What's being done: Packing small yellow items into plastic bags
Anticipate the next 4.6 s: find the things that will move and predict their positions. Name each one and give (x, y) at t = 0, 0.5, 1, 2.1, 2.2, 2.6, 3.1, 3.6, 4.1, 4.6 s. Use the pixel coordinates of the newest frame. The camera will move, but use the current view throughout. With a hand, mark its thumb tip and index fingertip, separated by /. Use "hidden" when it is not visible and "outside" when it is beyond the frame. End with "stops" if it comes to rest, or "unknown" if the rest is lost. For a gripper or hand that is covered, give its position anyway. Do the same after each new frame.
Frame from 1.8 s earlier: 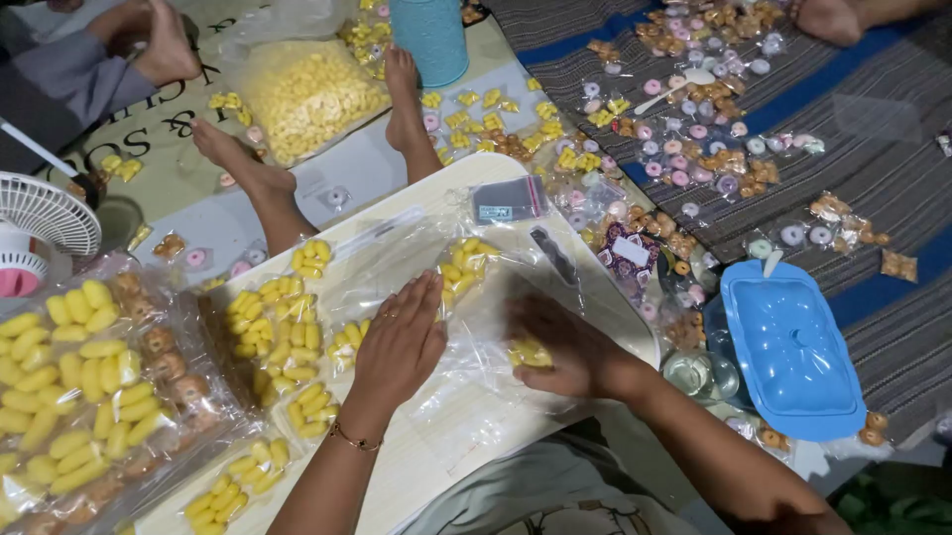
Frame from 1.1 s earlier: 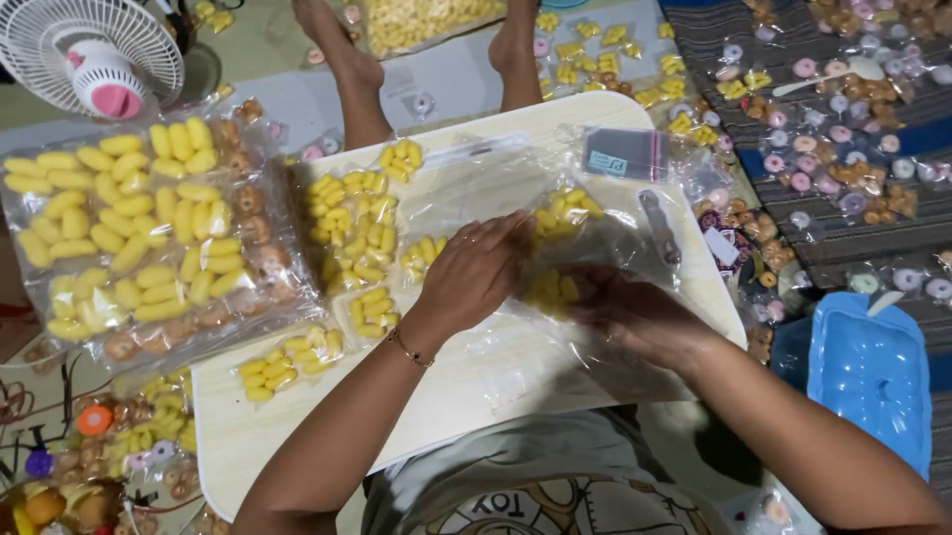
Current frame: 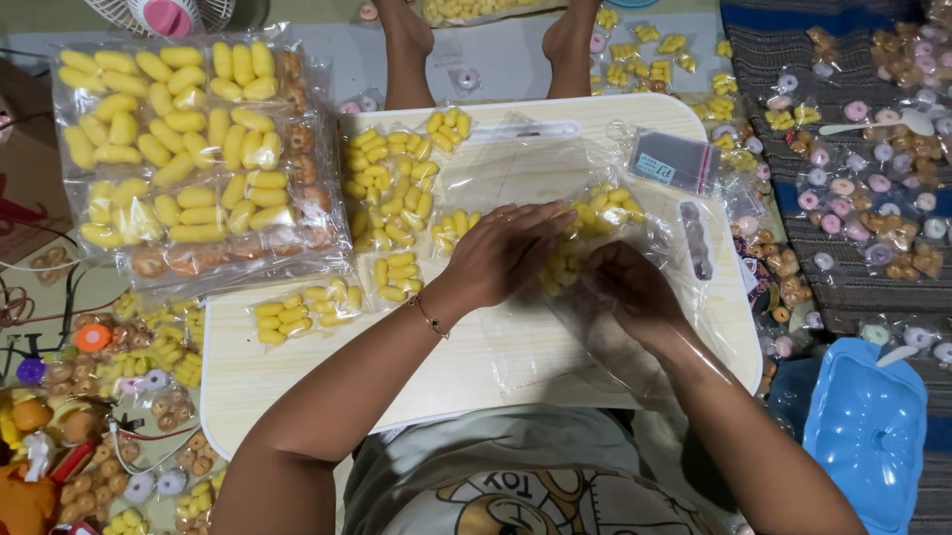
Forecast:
left hand: (549, 241)/(573, 220) (547, 242)/(570, 220) (552, 250)/(574, 218) (552, 254)/(572, 213) (551, 256)/(571, 212) (556, 246)/(571, 215) (556, 244)/(578, 211) (557, 245)/(579, 210) (552, 239)/(577, 197) (556, 250)/(582, 210)
right hand: (588, 272)/(589, 265) (580, 307)/(578, 280) (589, 277)/(583, 264) (591, 291)/(562, 272) (588, 294)/(563, 271) (583, 288)/(584, 266) (583, 292)/(565, 271) (570, 286)/(558, 272) (573, 293)/(566, 278) (569, 297)/(571, 279)

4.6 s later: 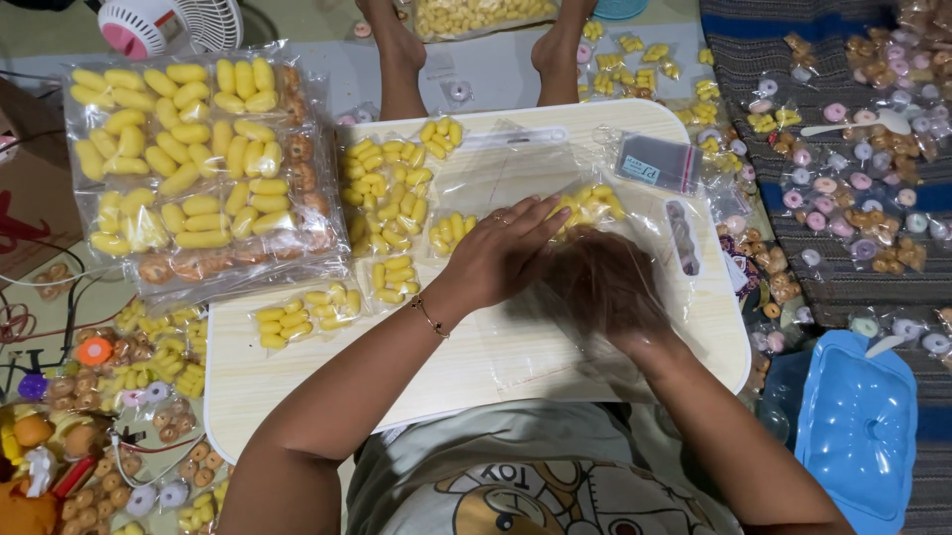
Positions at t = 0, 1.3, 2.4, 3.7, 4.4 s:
left hand: (546, 252)/(570, 213) (581, 242)/(602, 199) (562, 261)/(579, 217) (550, 254)/(567, 210) (548, 256)/(563, 204)
right hand: (562, 298)/(563, 281) (567, 274)/(578, 247) (569, 299)/(560, 266) (564, 303)/(553, 269) (563, 286)/(575, 236)

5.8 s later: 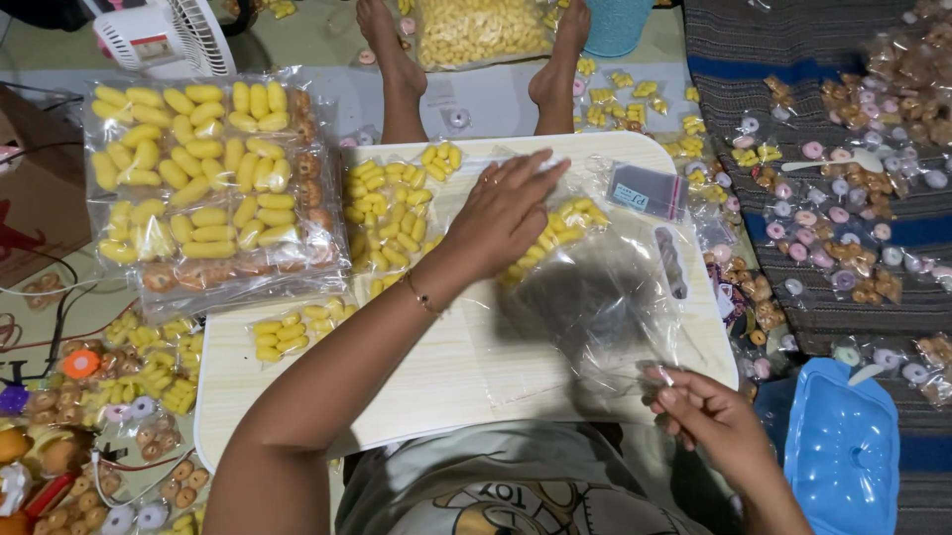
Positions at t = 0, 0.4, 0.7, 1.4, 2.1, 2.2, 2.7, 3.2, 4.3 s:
small packet of yellow pieces: (280, 336) (280, 336) (280, 336) (280, 336) (290, 348) (302, 352) (486, 356) (494, 358) (487, 350)
left hand: (541, 206)/(565, 162) (545, 278)/(570, 239) (486, 277)/(508, 247) (350, 337)/(344, 303) (320, 357)/(276, 334) (334, 364)/(306, 357) (515, 374)/(500, 320) (490, 368)/(459, 380) (496, 359)/(481, 352)
right hand: (665, 397)/(649, 371) (660, 424)/(642, 423) (741, 415)/(715, 392) (722, 384)/(704, 351) (699, 391)/(681, 358) (692, 394)/(675, 360) (509, 365)/(508, 320) (505, 378)/(502, 337) (512, 359)/(507, 347)

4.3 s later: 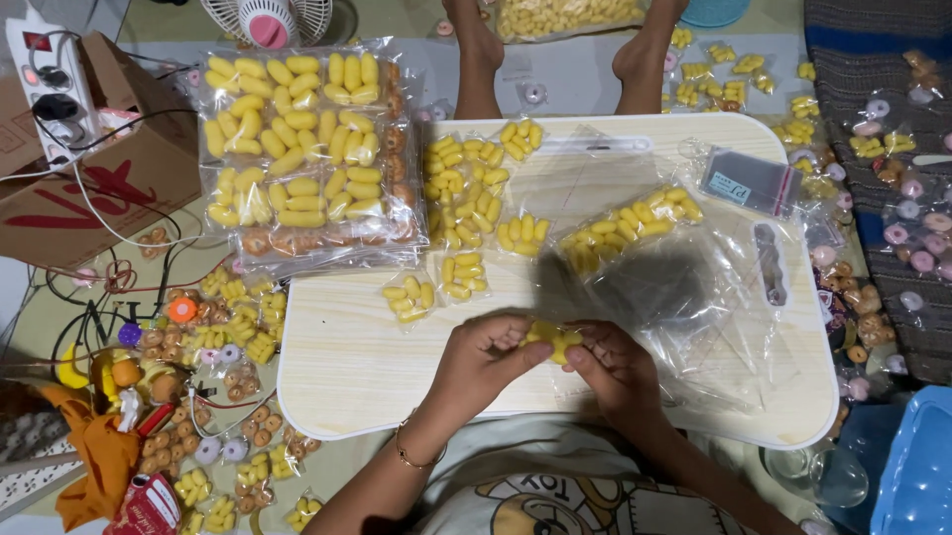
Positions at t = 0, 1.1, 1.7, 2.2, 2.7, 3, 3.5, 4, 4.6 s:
small packet of yellow pieces: (552, 342) (904, 401) (811, 448) (840, 413) (850, 415) (853, 409) (853, 405) (789, 434) hidden
left hand: (562, 352)/(546, 343) (726, 365)/(741, 314) (727, 346)/(751, 303) (726, 347)/(760, 307) (747, 383)/(725, 364) (740, 375)/(721, 367) (720, 397)/(708, 383) (710, 443)/(743, 335) (656, 387)/(696, 316)
right hand: (577, 353)/(572, 340) (943, 406)/outside (841, 413)/(811, 424) (804, 378)/(810, 364) (813, 373)/(829, 359) (820, 365)/(833, 352) (804, 376)/(830, 346) (730, 417)/(736, 403) (713, 445)/(706, 434)

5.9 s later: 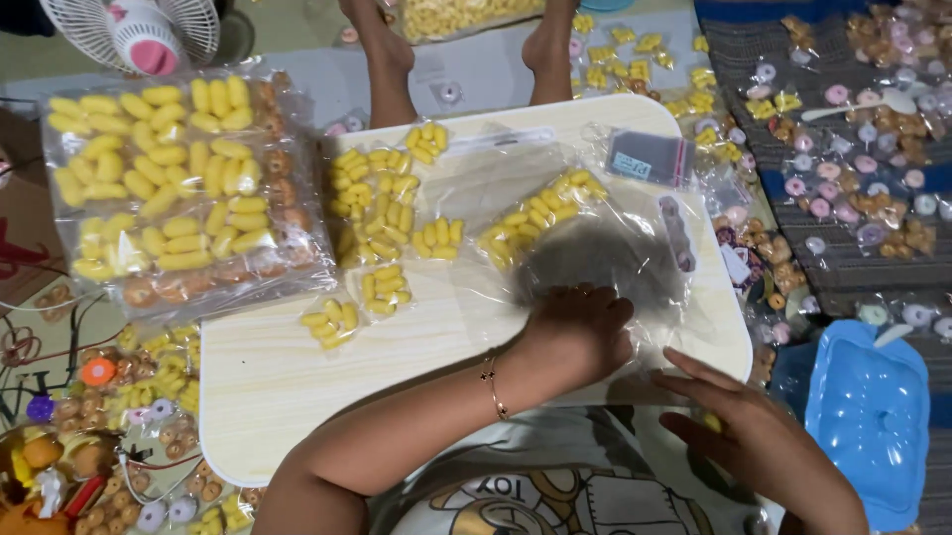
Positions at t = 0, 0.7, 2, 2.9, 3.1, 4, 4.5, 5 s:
small packet of yellow pieces: (712, 422) (758, 378) (666, 337) (600, 301) (595, 293) (590, 244) (598, 224) (608, 228)
left hand: (613, 331)/(616, 320) (637, 329)/(666, 317) (627, 334)/(660, 292) (573, 225)/(590, 187) (575, 224)/(590, 189) (569, 229)/(594, 198) (573, 226)/(597, 196) (585, 246)/(605, 216)
right hand: (670, 430)/(652, 385) (707, 355)/(713, 371) (704, 361)/(702, 345) (631, 354)/(604, 316) (607, 338)/(598, 319) (575, 306)/(574, 271) (596, 300)/(608, 245) (592, 299)/(584, 252)

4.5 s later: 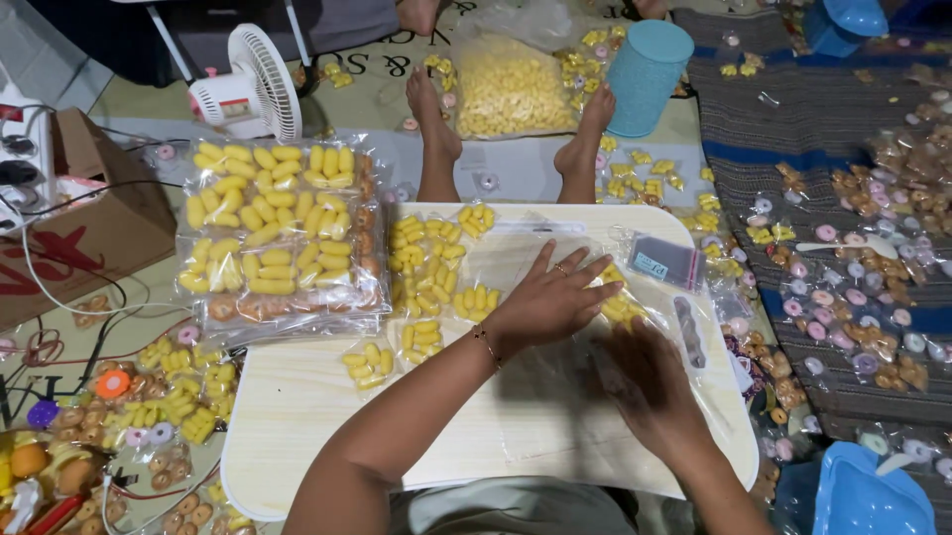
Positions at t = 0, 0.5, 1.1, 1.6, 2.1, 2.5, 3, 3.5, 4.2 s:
left hand: (598, 308)/(621, 285) (607, 328)/(626, 304) (600, 331)/(627, 305) (606, 333)/(626, 298) (606, 327)/(624, 290) (615, 335)/(627, 290) (636, 319)/(656, 261) (512, 395)/(521, 352) (426, 375)/(428, 334)
right hand: (614, 378)/(628, 330) (608, 379)/(604, 334) (626, 372)/(620, 336) (619, 393)/(608, 341) (676, 440)/(665, 392) (741, 435)/(722, 415) (755, 458)/(737, 436) (553, 498)/(539, 499) (526, 475)/(517, 477)

